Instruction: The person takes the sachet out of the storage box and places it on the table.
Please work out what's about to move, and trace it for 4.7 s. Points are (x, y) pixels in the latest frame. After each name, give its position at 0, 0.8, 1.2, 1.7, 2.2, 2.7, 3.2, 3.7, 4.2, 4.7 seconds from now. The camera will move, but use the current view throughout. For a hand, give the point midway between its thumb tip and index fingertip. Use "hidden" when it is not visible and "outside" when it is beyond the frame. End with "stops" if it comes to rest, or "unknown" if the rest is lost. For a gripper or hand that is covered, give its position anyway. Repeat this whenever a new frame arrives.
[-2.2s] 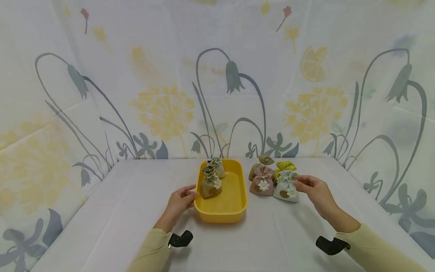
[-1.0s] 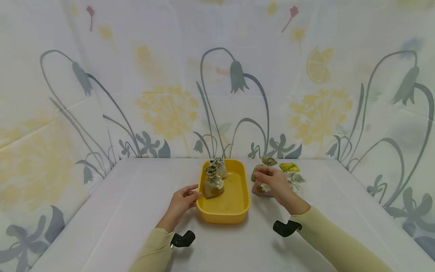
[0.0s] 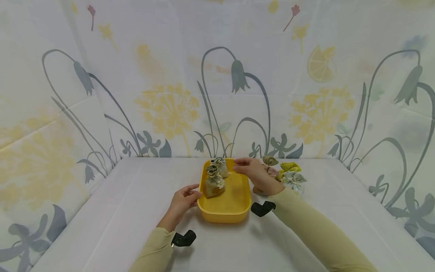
olive green sachet with white flower: (214, 184) (213, 184) (215, 184) (220, 184) (244, 193) (270, 197) (273, 196) (270, 186) stops
right hand: (235, 165) (216, 169) (217, 171) (224, 170) (246, 174) (274, 180) (279, 182) (283, 176) (275, 173) (255, 169)

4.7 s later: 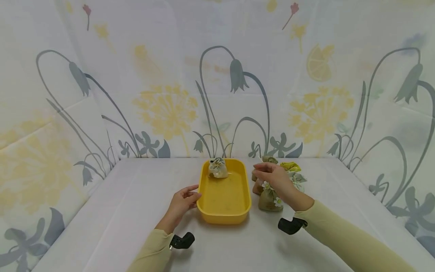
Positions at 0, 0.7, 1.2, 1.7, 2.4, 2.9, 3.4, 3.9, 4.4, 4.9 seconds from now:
pale grey sachet with white ribbon: (218, 169) (218, 169) (217, 168) (217, 169) (217, 178) (220, 191) (232, 199) (260, 200) (291, 205) (299, 204)
right hand: (255, 169) (231, 161) (223, 160) (220, 160) (221, 167) (226, 177) (238, 180) (267, 179) (300, 186) (306, 187)

